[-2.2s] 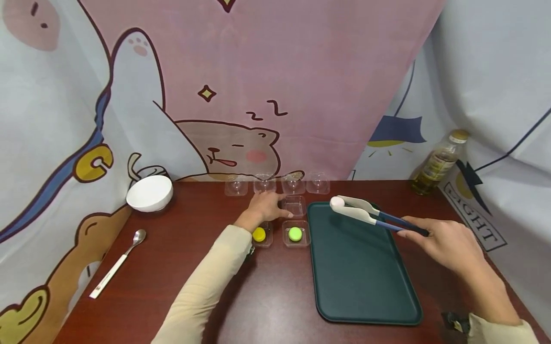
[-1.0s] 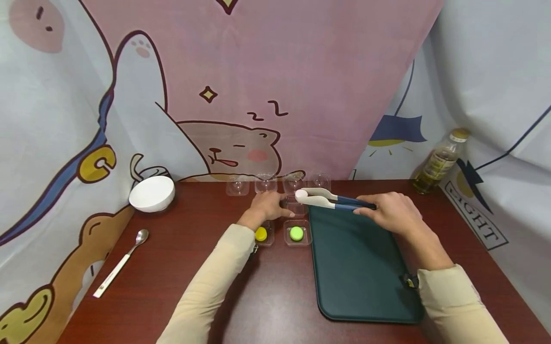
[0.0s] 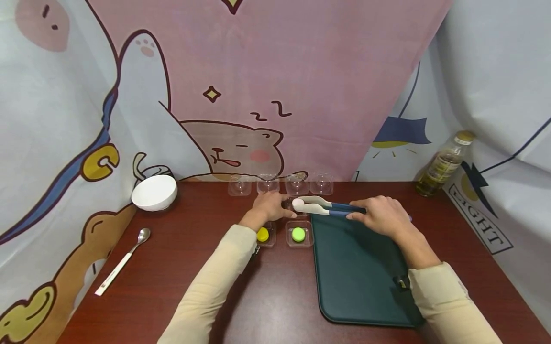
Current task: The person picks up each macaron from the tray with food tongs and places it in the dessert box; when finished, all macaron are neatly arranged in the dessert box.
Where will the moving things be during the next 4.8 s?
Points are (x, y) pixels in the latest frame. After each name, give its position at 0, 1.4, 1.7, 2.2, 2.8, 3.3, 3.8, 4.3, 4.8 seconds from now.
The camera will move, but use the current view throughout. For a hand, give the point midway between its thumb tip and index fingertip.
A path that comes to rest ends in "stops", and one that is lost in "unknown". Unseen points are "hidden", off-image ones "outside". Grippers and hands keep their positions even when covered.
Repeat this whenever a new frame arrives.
blue food tongs with white tips: (352, 210) (351, 211) (353, 211) (361, 211) (395, 217) (421, 227) (439, 233) (448, 235) (448, 233)
right hand: (355, 211) (354, 212) (356, 212) (368, 212) (401, 216) (428, 229) (445, 234) (454, 235) (455, 234)

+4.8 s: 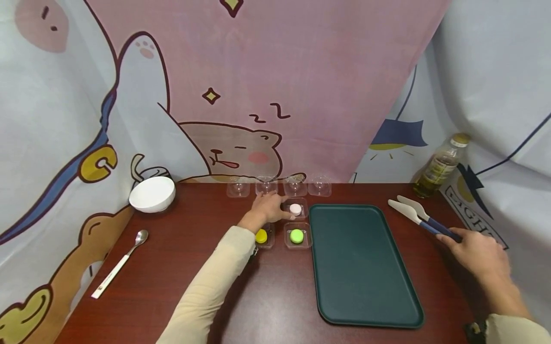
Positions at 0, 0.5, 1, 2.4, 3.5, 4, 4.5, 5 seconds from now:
blue food tongs with white tips: (444, 234) (439, 238) (438, 242) stops
right hand: (452, 235) (447, 238) (446, 243) (419, 207) (345, 182) (338, 185) stops

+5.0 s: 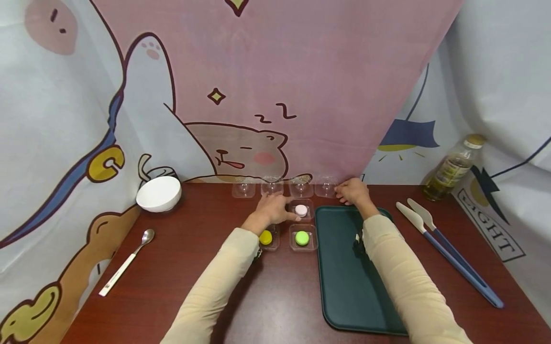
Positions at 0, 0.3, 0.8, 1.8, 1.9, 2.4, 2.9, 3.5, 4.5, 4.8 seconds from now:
clear plastic dessert box lid: (325, 187) (332, 189) (332, 188) (315, 186) (313, 187) (309, 188) (303, 192) (302, 196) (300, 206) (300, 207)
left hand: (303, 208) (304, 208) (304, 209) (303, 209) (303, 209) (301, 195) (305, 195) (303, 199) (303, 208) (302, 208)
right hand: (342, 189) (350, 188) (349, 189) (330, 186) (329, 186) (328, 185) (322, 188) (317, 196) (313, 208) (313, 209)

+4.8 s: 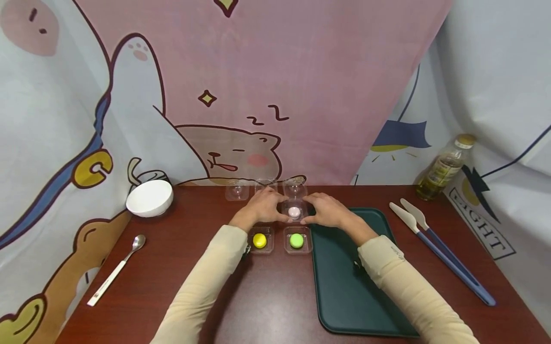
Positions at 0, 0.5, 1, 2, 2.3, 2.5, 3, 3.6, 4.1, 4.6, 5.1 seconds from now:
left hand: (297, 210) (296, 212) (297, 211) (275, 203) (263, 207) (262, 210) unknown
right hand: (307, 211) (308, 212) (308, 212) (312, 197) (315, 183) (315, 184) (311, 186) (307, 188) (316, 185) (312, 184) (301, 188)

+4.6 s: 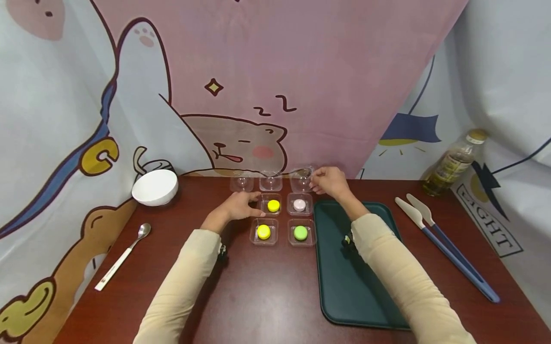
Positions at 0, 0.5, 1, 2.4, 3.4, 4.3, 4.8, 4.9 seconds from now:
clear plastic dessert box lid: (301, 181) (293, 185) (282, 187) (274, 189) (272, 196) (271, 202) stops
left hand: (269, 203) (269, 203) (273, 185) (274, 191) (269, 196) (268, 202) stops
right hand: (317, 178) (307, 181) (301, 185) (292, 190) (283, 196) (281, 203) stops

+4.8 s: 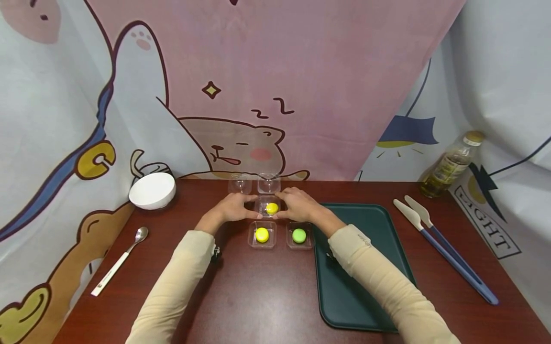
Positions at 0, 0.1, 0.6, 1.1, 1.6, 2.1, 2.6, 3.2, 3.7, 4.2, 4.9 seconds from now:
right hand: (279, 206) (280, 206) (280, 206) (280, 206) (280, 205) (279, 206) (279, 208) (280, 206) (296, 199) (311, 216) (311, 234)

